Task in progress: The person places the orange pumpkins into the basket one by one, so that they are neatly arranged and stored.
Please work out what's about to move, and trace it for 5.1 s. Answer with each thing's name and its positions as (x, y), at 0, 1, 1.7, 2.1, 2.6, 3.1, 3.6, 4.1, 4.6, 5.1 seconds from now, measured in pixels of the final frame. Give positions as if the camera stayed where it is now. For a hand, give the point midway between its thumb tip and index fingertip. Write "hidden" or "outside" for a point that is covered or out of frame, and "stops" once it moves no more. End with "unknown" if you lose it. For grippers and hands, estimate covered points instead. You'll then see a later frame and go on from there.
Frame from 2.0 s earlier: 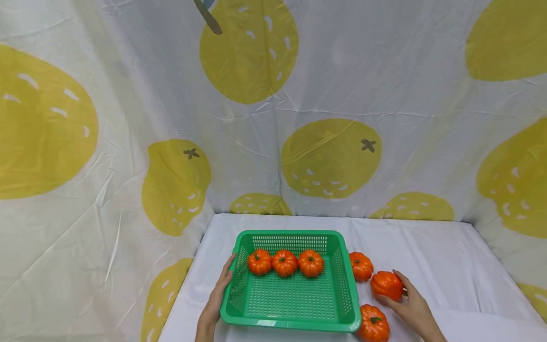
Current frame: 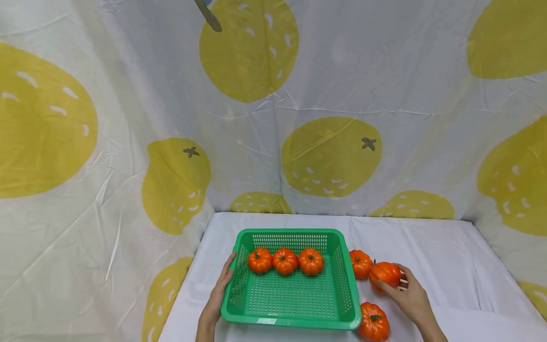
small orange pumpkin: (385, 276) (390, 283) (395, 287) (404, 289) (392, 279) (359, 258) (315, 259) (280, 276) (264, 287) (263, 295)
right hand: (394, 273) (395, 275) (404, 287) (414, 293) (403, 279) (368, 255) (322, 257) (286, 276) (269, 288) (271, 297)

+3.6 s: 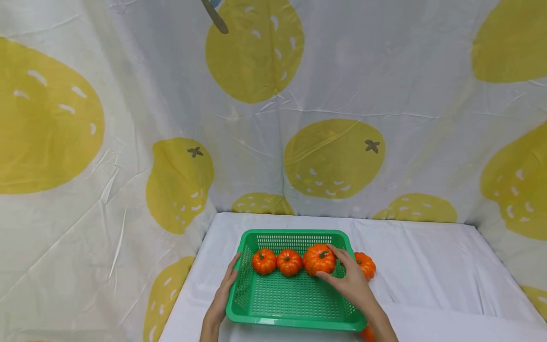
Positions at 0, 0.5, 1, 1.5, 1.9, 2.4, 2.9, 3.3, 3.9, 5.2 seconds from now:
small orange pumpkin: (320, 260) (285, 277) (269, 288) (268, 295) (267, 296) (260, 296) stops
right hand: (327, 258) (290, 277) (274, 289) (275, 297) (275, 297) (267, 297) (275, 286) (312, 270) (382, 265) (368, 268)

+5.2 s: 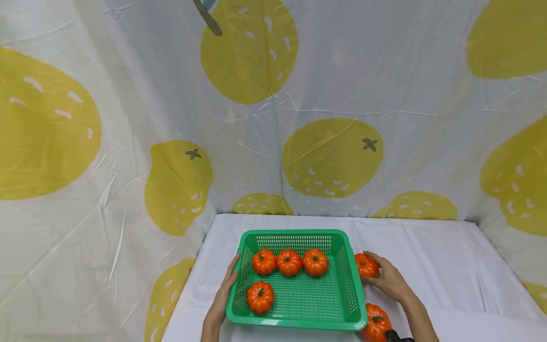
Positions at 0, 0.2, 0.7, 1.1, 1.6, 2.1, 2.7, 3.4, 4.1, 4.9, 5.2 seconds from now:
small orange pumpkin: (366, 267) (370, 270) (374, 273) (385, 280) (379, 257) (363, 247) (326, 248) (300, 278) (298, 300) stops
right hand: (368, 267) (373, 269) (377, 273) (389, 278) (386, 257) (370, 246) (333, 246) (305, 276) (302, 301) stops

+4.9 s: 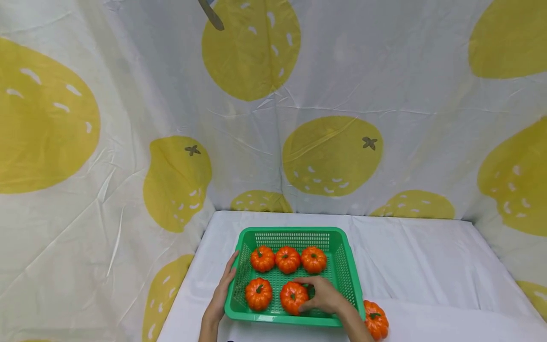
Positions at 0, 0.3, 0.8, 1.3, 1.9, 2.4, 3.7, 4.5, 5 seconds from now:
small orange pumpkin: (373, 320) (373, 320) (373, 320) (373, 320) (373, 320) (373, 320) (384, 322) (396, 318) (395, 291)
right hand: (300, 299) (297, 298) (295, 299) (297, 296) (346, 270) (390, 321) (393, 322) (404, 320) (404, 287)

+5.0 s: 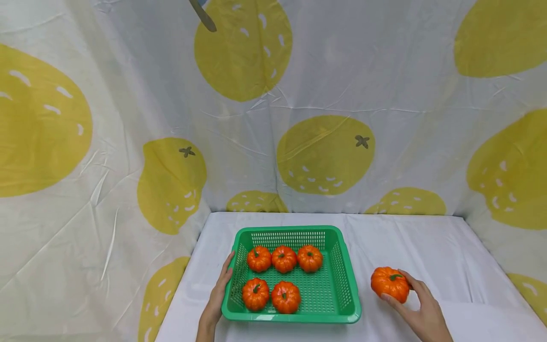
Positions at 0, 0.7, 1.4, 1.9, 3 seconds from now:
small orange pumpkin: (390, 285) (355, 259) (334, 265) (319, 270) (314, 287)
right hand: (399, 282) (365, 258) (341, 264) (326, 270) (321, 289)

